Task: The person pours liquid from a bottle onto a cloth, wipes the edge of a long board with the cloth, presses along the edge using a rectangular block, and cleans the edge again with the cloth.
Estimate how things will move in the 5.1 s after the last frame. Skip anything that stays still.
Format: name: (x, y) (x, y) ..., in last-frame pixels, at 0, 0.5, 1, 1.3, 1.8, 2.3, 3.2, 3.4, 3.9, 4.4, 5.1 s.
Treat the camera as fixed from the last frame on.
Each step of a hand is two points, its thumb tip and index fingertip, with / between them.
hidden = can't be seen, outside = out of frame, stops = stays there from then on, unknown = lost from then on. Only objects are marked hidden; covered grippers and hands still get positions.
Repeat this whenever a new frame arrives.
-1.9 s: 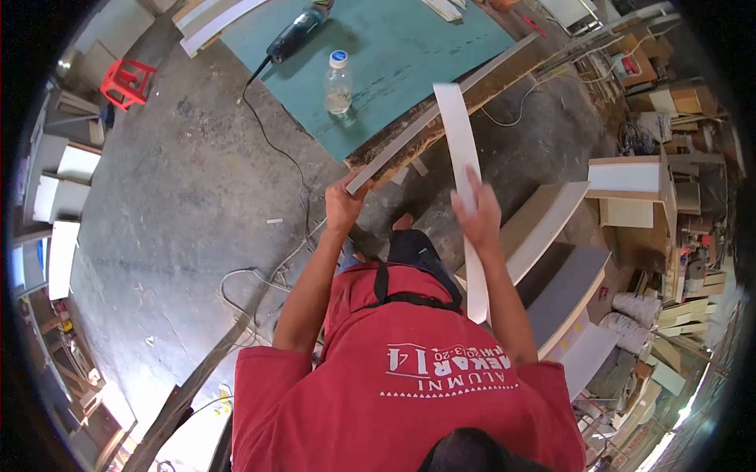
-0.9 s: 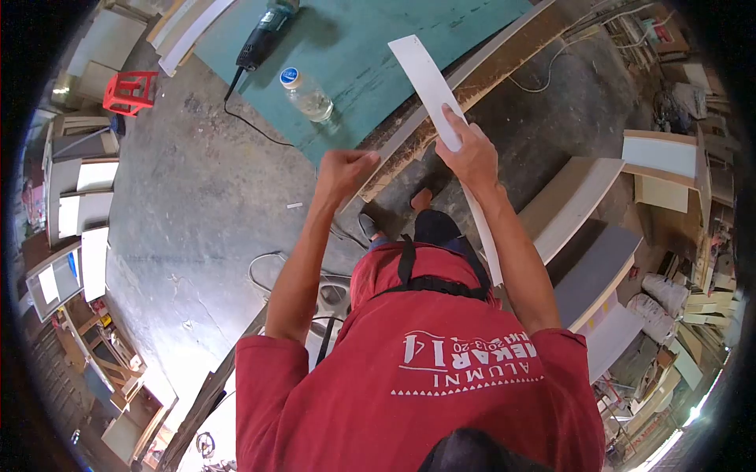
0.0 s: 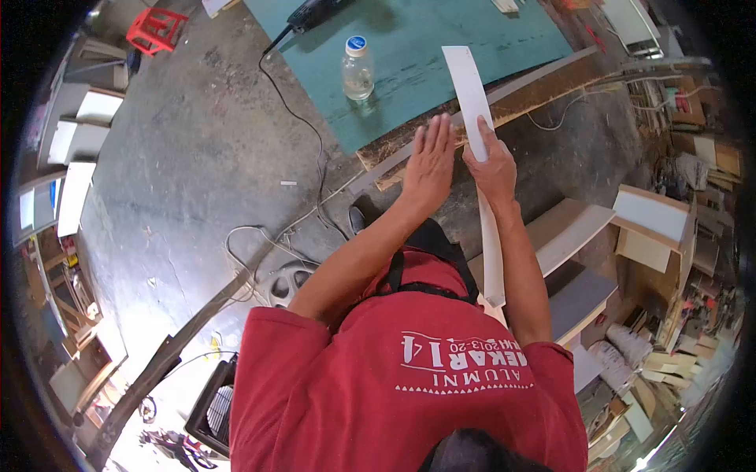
long grey laminated board: (472, 109) (458, 120) (466, 114) (468, 117) (461, 119) (466, 127) (479, 117) (480, 115) (468, 115) (474, 113) (486, 104)
white rectangular strip block: (484, 165) (483, 167) (442, 245) (427, 261) (422, 261) (424, 228) (470, 199) (454, 261) (437, 262) (485, 212) (540, 144)
left hand: (442, 164)/(446, 126) (358, 212)/(338, 174) (376, 185)/(378, 168) (377, 186)/(377, 176) (376, 189)/(377, 176) (378, 193)/(382, 176) (375, 190)/(383, 172) (378, 185)/(379, 165) (371, 187)/(373, 171) (380, 182)/(374, 166) (408, 183)/(401, 146)
right hand: (466, 148)/(479, 116) (467, 148)/(480, 116) (432, 260)/(431, 224) (416, 270)/(413, 234) (409, 273)/(407, 238) (408, 232)/(412, 196) (453, 183)/(472, 151) (432, 264)/(443, 226) (418, 272)/(419, 237) (466, 207)/(482, 172) (523, 129)/(534, 103)

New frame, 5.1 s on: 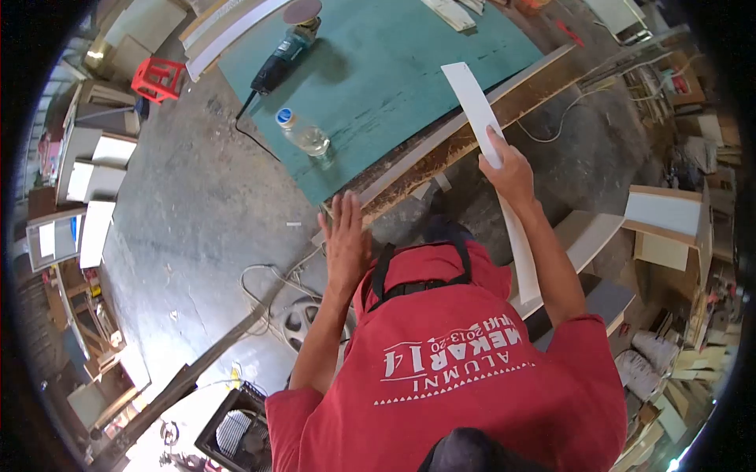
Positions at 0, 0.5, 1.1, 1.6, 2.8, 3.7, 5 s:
long grey laminated board: (435, 140) (451, 127) (434, 141) (443, 141) (449, 136) (441, 146) (450, 129)
white rectangular strip block: (502, 171) (506, 161) (504, 165) (487, 209) (467, 175) (494, 188) (520, 171)
left hand: (365, 232)/(353, 198) (427, 177)/(419, 136) (304, 277)/(279, 257) (392, 199)/(392, 177) (389, 194)/(387, 173) (390, 198)/(393, 175) (396, 181)/(410, 151)
right hand: (482, 158)/(490, 127) (490, 162)/(494, 126) (488, 160)/(494, 126) (471, 217)/(471, 178) (447, 170)/(450, 135) (477, 188)/(480, 147) (502, 153)/(511, 123)

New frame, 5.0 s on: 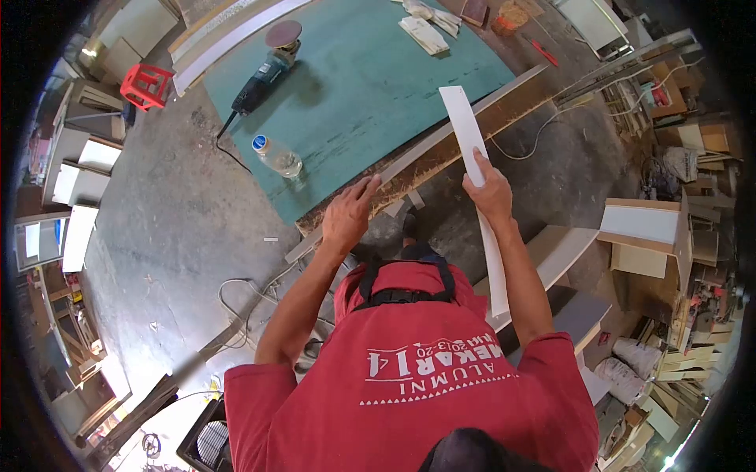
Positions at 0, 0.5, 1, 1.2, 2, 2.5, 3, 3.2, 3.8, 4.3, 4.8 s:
long grey laminated board: (416, 153) (406, 162) (393, 170) (393, 171) (394, 176) (392, 178) (390, 180) (387, 183) (402, 172) (400, 166) (416, 158)
white rectangular strip block: (483, 192) (481, 185) (485, 188) (488, 189) (381, 265) (472, 247) (449, 279) (441, 285) (445, 296) (429, 245) (461, 202)
left hand: (363, 203)/(375, 175) (423, 171)/(424, 136) (292, 277)/(264, 254) (307, 250)/(282, 229) (308, 256)/(304, 241) (296, 263)/(301, 241) (317, 265)/(315, 235) (345, 239)/(349, 215) (342, 238)/(351, 215) (339, 222)/(339, 204) (369, 209)/(368, 184)
right hand: (466, 176)/(476, 146) (465, 175)/(473, 145) (468, 175)/(476, 146) (469, 176)/(477, 147) (368, 267)/(357, 233) (459, 238)/(472, 207) (437, 278)/(454, 253) (429, 283)/(445, 256) (429, 288)/(447, 263) (410, 235)/(422, 202) (447, 194)/(462, 168)

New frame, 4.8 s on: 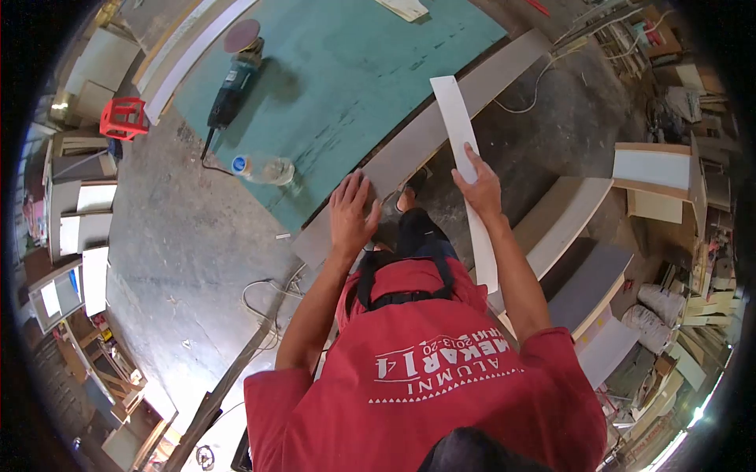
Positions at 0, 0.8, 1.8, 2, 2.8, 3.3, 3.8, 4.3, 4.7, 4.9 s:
long grey laminated board: (416, 139) (402, 155) (381, 166) (382, 164) (390, 157) (386, 160) (383, 163) (396, 150) (416, 130) (411, 137)
white rectangular strip block: (471, 179) (476, 180) (412, 157) (407, 156) (404, 158) (409, 149) (410, 147) (409, 146) (424, 217) (470, 198)
left hand: (374, 203)/(368, 177) (320, 259)/(319, 271) (303, 258)/(302, 245) (305, 242)/(307, 238) (328, 218)/(332, 214) (311, 236)/(309, 235) (310, 237)/(314, 235) (322, 218)/(318, 226) (335, 231)/(329, 213) (337, 231)/(330, 213)
right hand: (455, 172)/(468, 142) (455, 173)/(466, 142) (377, 164)/(379, 129) (373, 163)/(377, 127) (373, 163)/(378, 128) (373, 163)/(376, 127) (372, 162)/(373, 128) (375, 161)/(377, 126) (392, 232)/(388, 197) (442, 199)/(448, 166)

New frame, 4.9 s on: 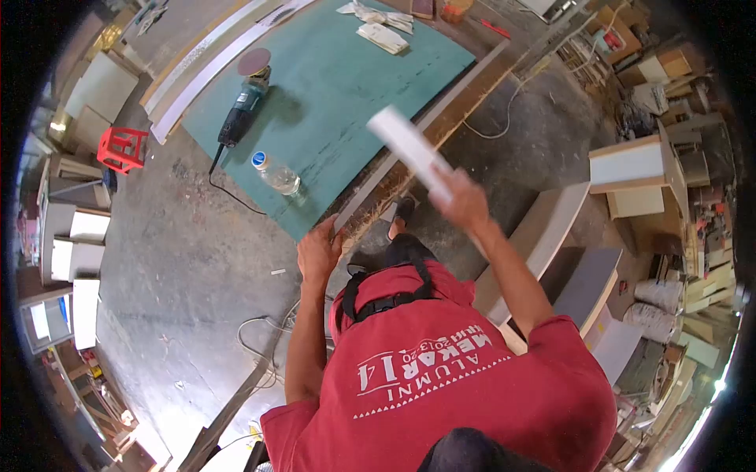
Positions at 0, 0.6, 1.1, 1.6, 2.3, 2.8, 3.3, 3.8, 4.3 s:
long grey laminated board: (402, 150) (415, 132) (423, 134) (421, 145) (419, 145) (404, 146) stops
white rectangular strip block: (458, 201) (499, 194) (530, 50) (491, 19) stops
crumpled white cloth: (376, 15) (376, 15) (376, 15) (376, 15) (376, 15) (369, 13) outside (508, 177) (482, 198)
clear plastic bottle with blue cap: (278, 175) (278, 175) (278, 175) (278, 175) (278, 175) (278, 175) (278, 175) (317, 168) (451, 219)
left hand: (342, 231)/(334, 215) (346, 218)/(340, 202) (424, 113)/(419, 114) (418, 118)/(411, 124) (413, 124)/(400, 127) (372, 150)/(358, 138) (267, 163)/(219, 181) (323, 145)/(289, 124) (484, 230)/(457, 198)
right hand: (434, 196)/(436, 166) (499, 182)/(510, 176) (523, 40)/(532, 34) (470, 30)/(470, 30) (419, 91)/(421, 91) (391, 13)/(391, 16) (621, 42)/(607, 24) (519, 148)/(510, 145) (493, 183)/(477, 185)

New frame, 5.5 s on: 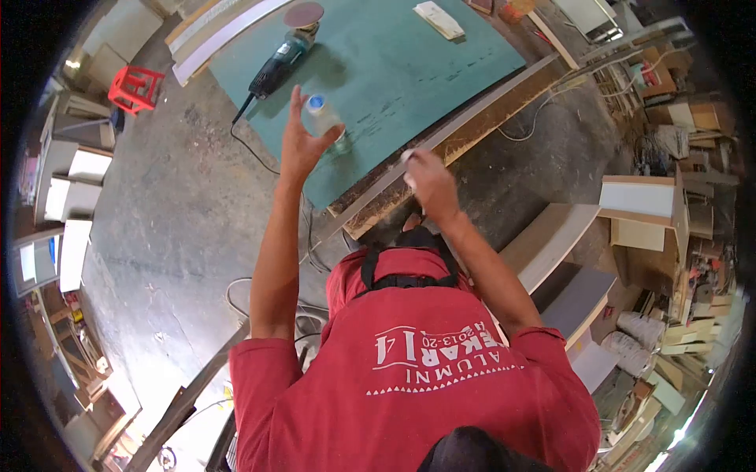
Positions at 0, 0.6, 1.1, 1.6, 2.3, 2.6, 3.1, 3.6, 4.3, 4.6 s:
long grey laminated board: (425, 147) (438, 147) (442, 145) (439, 144) (432, 149) (434, 147) (431, 144) (439, 140) stops
crumpled white cloth: (410, 169) (396, 179) (343, 206) (373, 207) (324, 235) (362, 215) (437, 158) (488, 100) (501, 95) (492, 101)
left hand: (335, 121)/(303, 91) (345, 228)/(340, 212) (344, 228)/(339, 214) (344, 229)/(339, 213) (341, 229)/(338, 217) (346, 230)/(341, 214) (345, 228)/(340, 212) (343, 231)/(338, 216) (339, 232)/(337, 219) (345, 226)/(340, 218)
right hand: (411, 172)/(405, 163) (418, 167)/(410, 156) (379, 212)/(366, 202) (393, 201)/(384, 179) (350, 248)/(328, 229) (381, 219)/(365, 196) (446, 155)/(446, 131) (478, 124)/(484, 101) (483, 130)/(488, 105) (479, 132)/(485, 110)

